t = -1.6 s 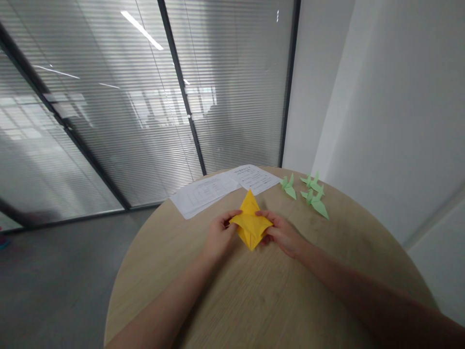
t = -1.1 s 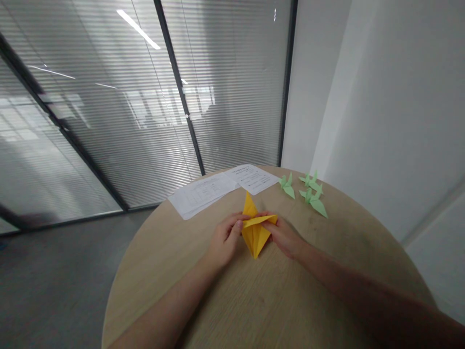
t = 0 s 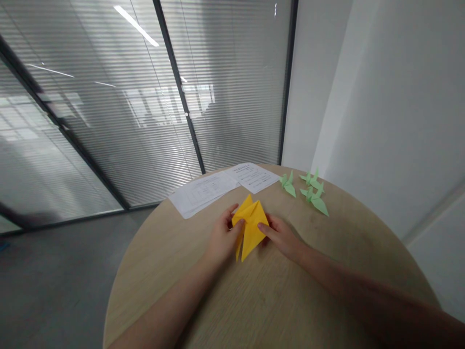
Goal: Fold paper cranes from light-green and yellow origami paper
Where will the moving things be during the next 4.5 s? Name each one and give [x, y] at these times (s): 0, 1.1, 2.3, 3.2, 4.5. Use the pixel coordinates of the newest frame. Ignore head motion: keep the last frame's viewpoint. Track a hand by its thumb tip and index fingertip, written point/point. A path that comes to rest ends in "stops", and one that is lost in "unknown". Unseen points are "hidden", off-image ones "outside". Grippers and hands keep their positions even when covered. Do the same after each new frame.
yellow origami paper: [251, 225] [249, 229] [247, 231] [249, 233] [248, 237]
left hand: [244, 220]/[239, 205] [247, 225]/[245, 216] [247, 218]/[250, 226] [241, 228]/[249, 232] [242, 221]/[241, 203]
right hand: [255, 226]/[251, 222] [258, 221]/[253, 223] [253, 225]/[250, 220] [257, 220]/[249, 220] [250, 237]/[246, 223]

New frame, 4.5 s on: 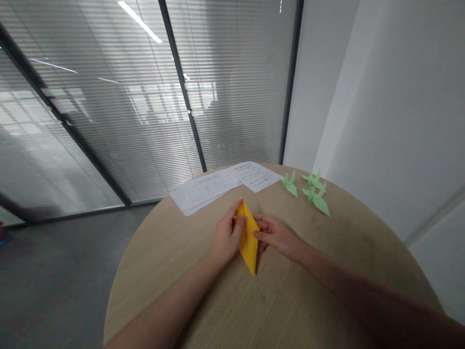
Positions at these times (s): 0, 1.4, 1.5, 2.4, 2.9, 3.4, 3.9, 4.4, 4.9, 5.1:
yellow origami paper: [249, 235] [251, 230] [249, 227] [246, 224] [248, 226] [253, 228] [254, 233] [248, 227] [252, 230] [254, 231]
left hand: [243, 219]/[242, 201] [254, 228]/[256, 232] [252, 223]/[254, 232] [249, 222]/[251, 225] [252, 223]/[253, 228] [257, 226]/[257, 232] [259, 231]/[257, 237] [254, 224]/[256, 226] [257, 226]/[257, 233] [256, 226]/[255, 235]
right hand: [250, 235]/[247, 222] [254, 225]/[259, 230] [252, 226]/[259, 231] [257, 223]/[258, 221] [256, 226]/[257, 223] [253, 228]/[258, 214] [256, 220]/[257, 228] [252, 239]/[251, 212] [253, 226]/[252, 226] [255, 221]/[257, 230]

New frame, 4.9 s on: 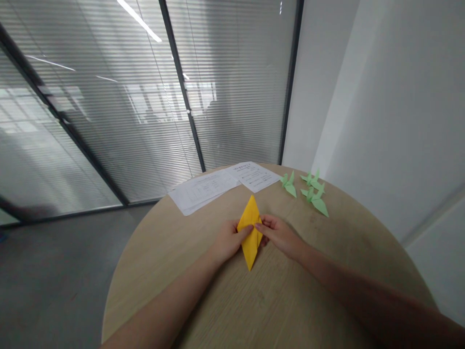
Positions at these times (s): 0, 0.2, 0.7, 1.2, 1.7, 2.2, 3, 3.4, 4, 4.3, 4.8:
yellow origami paper: [251, 230] [253, 231] [252, 230] [254, 225] [255, 226] [251, 233] [256, 227] [259, 226] [254, 230] [257, 229] [256, 220]
left hand: [256, 226]/[256, 233] [254, 226]/[254, 234] [250, 224]/[248, 228] [244, 224]/[243, 219] [248, 221]/[249, 227] [250, 223]/[247, 217] [253, 229]/[251, 212] [248, 225]/[254, 219] [248, 227]/[254, 217] [251, 230]/[259, 230] [249, 229]/[258, 226]
right hand: [252, 226]/[251, 226] [254, 221]/[256, 230] [251, 228]/[252, 227] [254, 226]/[253, 218] [253, 226]/[253, 218] [250, 233]/[249, 225] [254, 223]/[253, 226] [256, 221]/[254, 221] [252, 227]/[252, 227] [252, 226]/[251, 228] [263, 215]/[254, 221]

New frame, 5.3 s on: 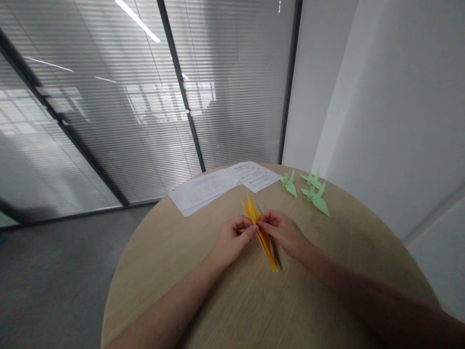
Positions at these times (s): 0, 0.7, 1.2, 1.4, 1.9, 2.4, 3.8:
left hand: [258, 227]/[254, 232] [253, 224]/[249, 215] [255, 224]/[252, 218] [252, 223]/[245, 220] [250, 222]/[251, 221] [255, 224]/[249, 224] [256, 224]/[250, 230]
right hand: [256, 224]/[261, 224] [254, 227]/[255, 218] [255, 225]/[255, 217] [254, 224]/[255, 221] [253, 224]/[253, 225] [251, 229]/[250, 230] [250, 230]/[252, 237]

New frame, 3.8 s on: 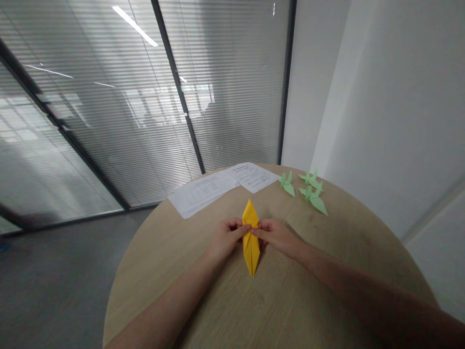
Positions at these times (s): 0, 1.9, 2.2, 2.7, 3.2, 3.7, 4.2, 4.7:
yellow origami paper: [251, 236] [251, 252] [254, 229] [252, 226] [253, 227] [252, 226] [252, 225] [251, 230]
left hand: [254, 225]/[249, 231] [247, 217]/[246, 229] [247, 217]/[246, 221] [252, 224]/[246, 229] [253, 224]/[251, 228] [251, 223]/[251, 225] [252, 224]/[252, 229] [255, 227]/[249, 231]

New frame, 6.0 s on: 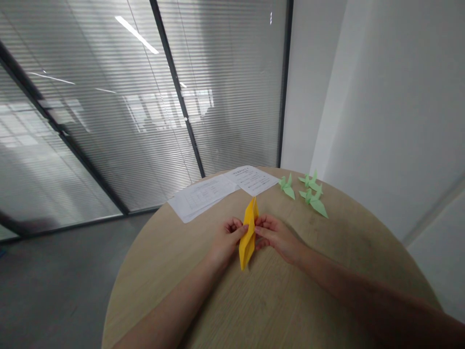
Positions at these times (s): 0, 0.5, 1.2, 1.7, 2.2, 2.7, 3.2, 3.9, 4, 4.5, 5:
yellow origami paper: [248, 233] [253, 233] [250, 231] [252, 231] [253, 234] [253, 246] [253, 254] [256, 259] [256, 261] [258, 237] [262, 223]
left hand: [250, 224]/[241, 231] [254, 229]/[248, 231] [253, 230]/[244, 232] [252, 227]/[249, 233] [251, 227]/[249, 233] [251, 224]/[250, 233] [248, 222]/[247, 230] [253, 229]/[251, 237] [247, 223]/[244, 231] [231, 211]/[234, 221] [241, 216]/[241, 218]
right hand: [253, 228]/[256, 227] [252, 228]/[258, 227] [250, 231]/[253, 229] [252, 228]/[254, 229] [251, 229]/[254, 232] [248, 242]/[248, 244] [248, 251]/[248, 251] [250, 258]/[251, 257] [251, 260]/[251, 260] [253, 234]/[252, 232] [258, 218]/[258, 218]

